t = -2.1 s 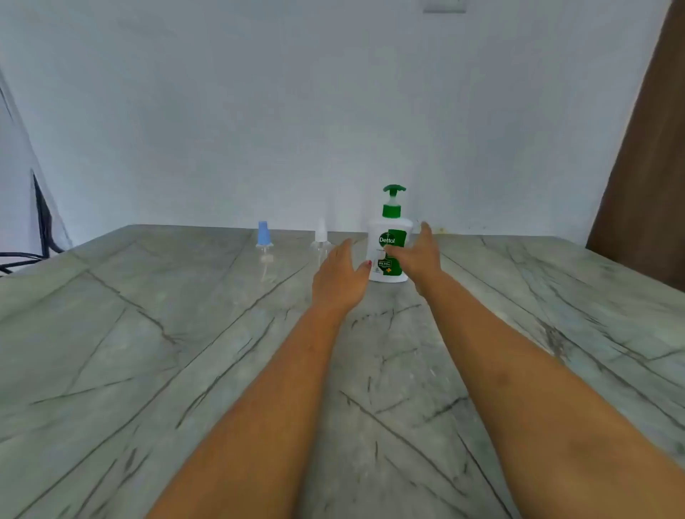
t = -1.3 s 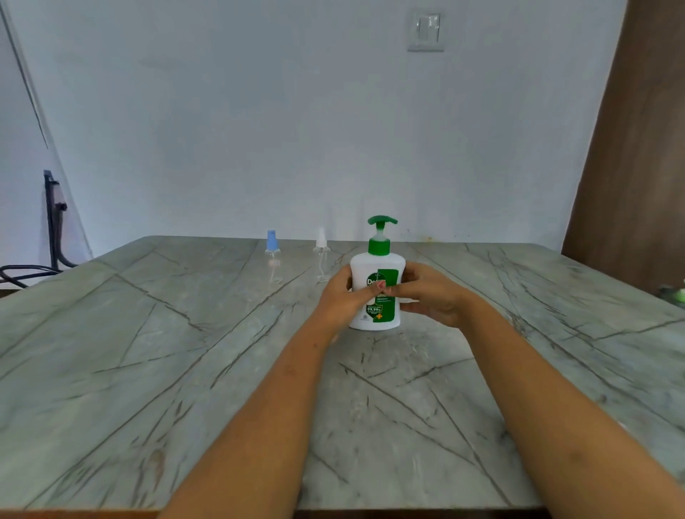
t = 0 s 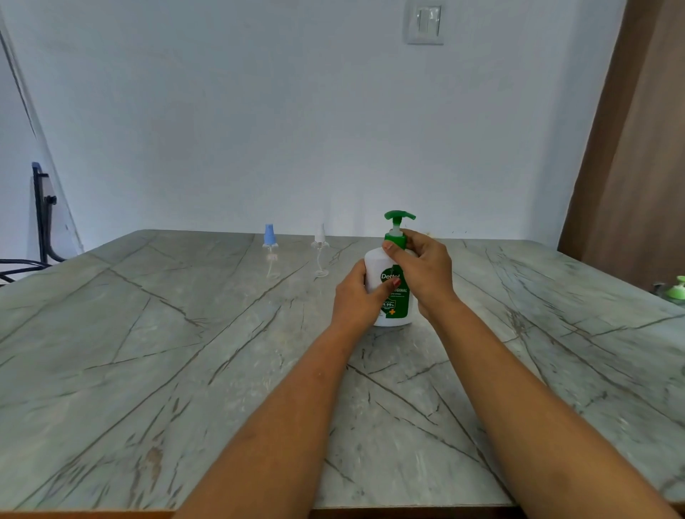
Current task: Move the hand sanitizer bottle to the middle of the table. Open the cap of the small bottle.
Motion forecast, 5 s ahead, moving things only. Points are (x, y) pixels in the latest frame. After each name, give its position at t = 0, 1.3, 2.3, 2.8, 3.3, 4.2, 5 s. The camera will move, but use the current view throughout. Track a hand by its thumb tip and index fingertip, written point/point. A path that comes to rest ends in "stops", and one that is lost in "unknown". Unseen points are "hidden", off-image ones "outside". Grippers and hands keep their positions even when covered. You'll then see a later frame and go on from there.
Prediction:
small clear plastic bottle: (320, 258) (318, 259) (309, 314) stops
white spray cap with dip tube: (319, 233) (321, 233) (310, 271) stops
left hand: (395, 275)/(382, 261) (287, 286)/(286, 262) (332, 312)/(319, 284) (332, 311)/(321, 286) (331, 317)/(320, 293) (332, 317)/(321, 291) (332, 315)/(313, 278)
right hand: (384, 241)/(389, 230) (305, 254)/(324, 246) (302, 279)/(310, 269) (300, 279)/(304, 268) (317, 276)/(309, 249) (312, 277)/(303, 249) (295, 271)/(310, 250)

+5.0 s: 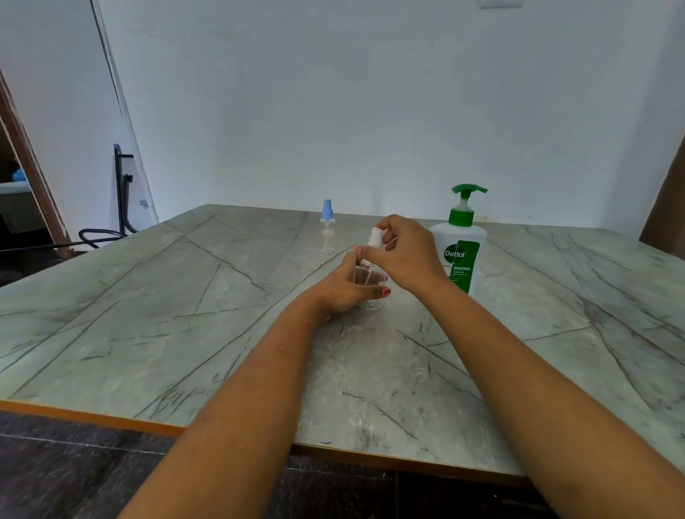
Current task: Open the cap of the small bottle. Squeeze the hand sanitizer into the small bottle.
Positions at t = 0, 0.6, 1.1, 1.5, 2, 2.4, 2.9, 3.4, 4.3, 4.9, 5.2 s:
white Dettol bottle with green pump: (457, 251) (457, 251) (457, 251) (457, 251) (457, 251) (453, 254) (437, 265) (422, 264) (455, 283) stops
small clear plastic bottle: (370, 285) (370, 285) (372, 282) (379, 284) (384, 285) (387, 285) (390, 282) (371, 254) (387, 284) stops
white spray cap with dip tube: (375, 241) (379, 242) (436, 198) (564, 294) (576, 336) (596, 330) stops
left hand: (390, 288)/(372, 252) (390, 286)/(372, 259) (390, 284)/(374, 267) (396, 288)/(380, 270) (401, 287)/(384, 265) (402, 286)/(386, 261) (406, 284)/(389, 258) (392, 251)/(371, 229) (395, 292)/(384, 269) (393, 298)/(385, 277) (395, 298)/(386, 276)
right hand: (358, 242)/(372, 223) (363, 249)/(363, 226) (407, 206)/(413, 193) (512, 283)/(514, 262) (533, 326)/(529, 301) (453, 253)/(461, 210) (410, 242)/(458, 168) (385, 252)/(400, 185) (412, 283)/(404, 219) (411, 286)/(403, 223) (411, 287)/(403, 227)

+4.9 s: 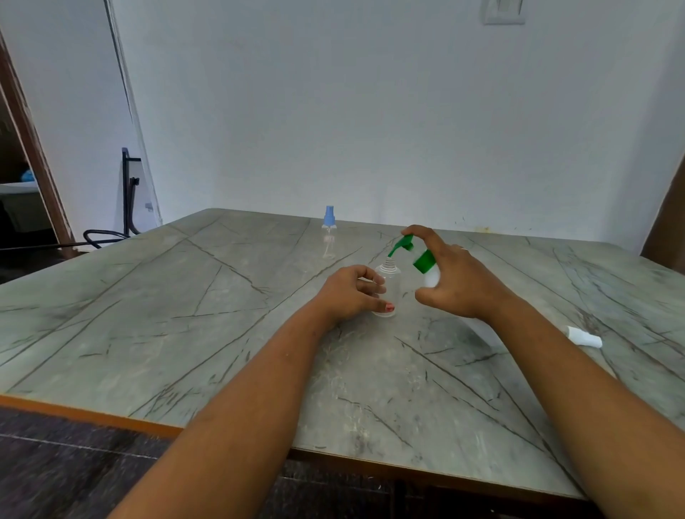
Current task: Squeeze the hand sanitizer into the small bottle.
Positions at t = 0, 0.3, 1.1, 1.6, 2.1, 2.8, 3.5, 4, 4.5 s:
white Dettol bottle with green pump: (453, 292) (452, 294) (450, 293) (449, 291) (448, 292) (444, 288) (447, 284) (441, 282) (435, 283)
small clear plastic bottle: (386, 291) (386, 291) (385, 291) (386, 289) (387, 290) (387, 270) (397, 244) (400, 239) (401, 234)
left hand: (391, 305)/(384, 284) (393, 305)/(385, 283) (392, 304)/(384, 284) (393, 304)/(384, 283) (394, 302)/(384, 281) (398, 289)/(397, 265) (403, 258)/(396, 234) (409, 254)/(400, 230) (412, 251)/(402, 224)
right hand: (409, 293)/(403, 230) (410, 294)/(403, 234) (407, 292)/(401, 231) (408, 290)/(401, 231) (408, 292)/(401, 235) (404, 279)/(401, 218) (408, 266)/(423, 201) (410, 262)/(427, 195) (412, 263)/(432, 190)

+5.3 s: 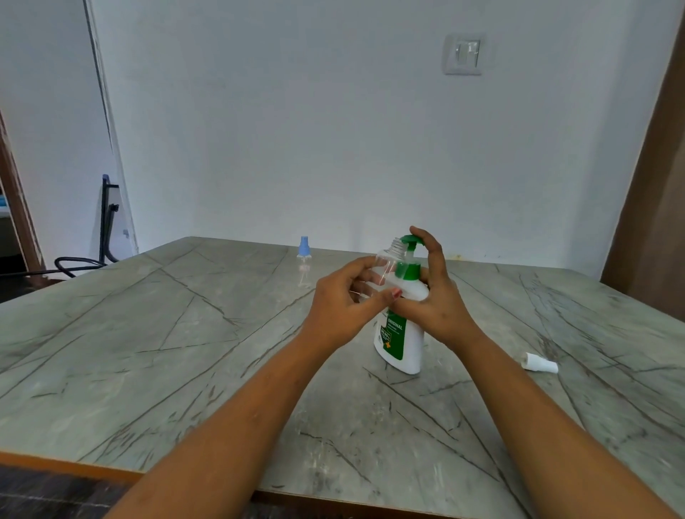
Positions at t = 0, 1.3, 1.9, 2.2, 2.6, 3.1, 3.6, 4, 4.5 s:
white Dettol bottle with green pump: (404, 315) (417, 312) (424, 314) (428, 312) (435, 316) stops
small clear plastic bottle: (385, 272) (371, 299) (368, 308) (370, 313) (368, 325) stops
left hand: (394, 287)/(384, 257) (384, 298)/(383, 286) (381, 310)/(375, 290) (380, 318)/(373, 299) (377, 327)/(369, 304) stops
right hand: (381, 295)/(408, 227) (399, 301)/(391, 246) (406, 302)/(385, 256) (412, 300)/(390, 262) (410, 305)/(385, 269) (410, 304)/(385, 271) (408, 303)/(384, 270) stops

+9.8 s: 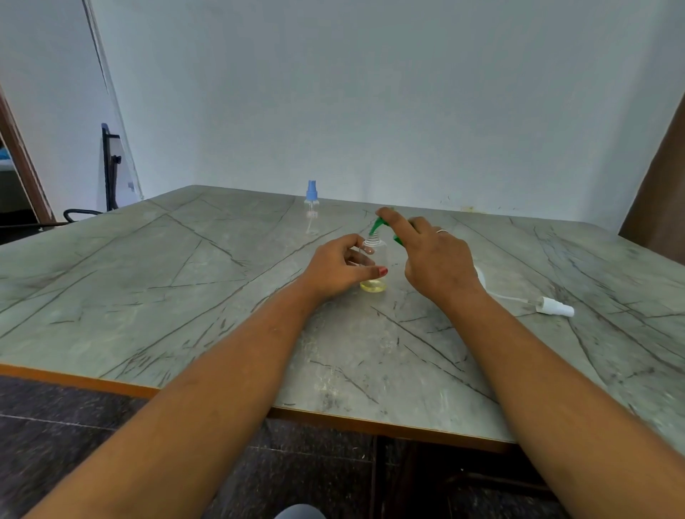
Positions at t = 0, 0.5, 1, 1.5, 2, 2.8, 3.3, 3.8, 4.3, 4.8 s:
white Dettol bottle with green pump: (439, 263) (439, 265) (441, 260) (441, 262) (428, 254) (407, 257) stops
small clear plastic bottle: (372, 266) (372, 266) (360, 241) (366, 245) (370, 231) (373, 217) (373, 219) (383, 213) (383, 217) (386, 223)
left hand: (388, 265)/(373, 246) (387, 264)/(372, 244) (383, 245)/(369, 228) (389, 252)/(374, 233) (400, 236)/(378, 213) (403, 214)/(388, 191) (403, 211)/(389, 191) (396, 197)/(382, 196) (387, 192)/(396, 203) (389, 195)/(399, 206)
right hand: (415, 252)/(386, 204) (419, 254)/(385, 200) (426, 247)/(402, 189) (427, 248)/(404, 197) (407, 241)/(405, 177) (382, 226)/(401, 171) (384, 226)/(401, 172) (385, 224)/(410, 162) (376, 234)/(406, 162) (386, 228)/(410, 168)

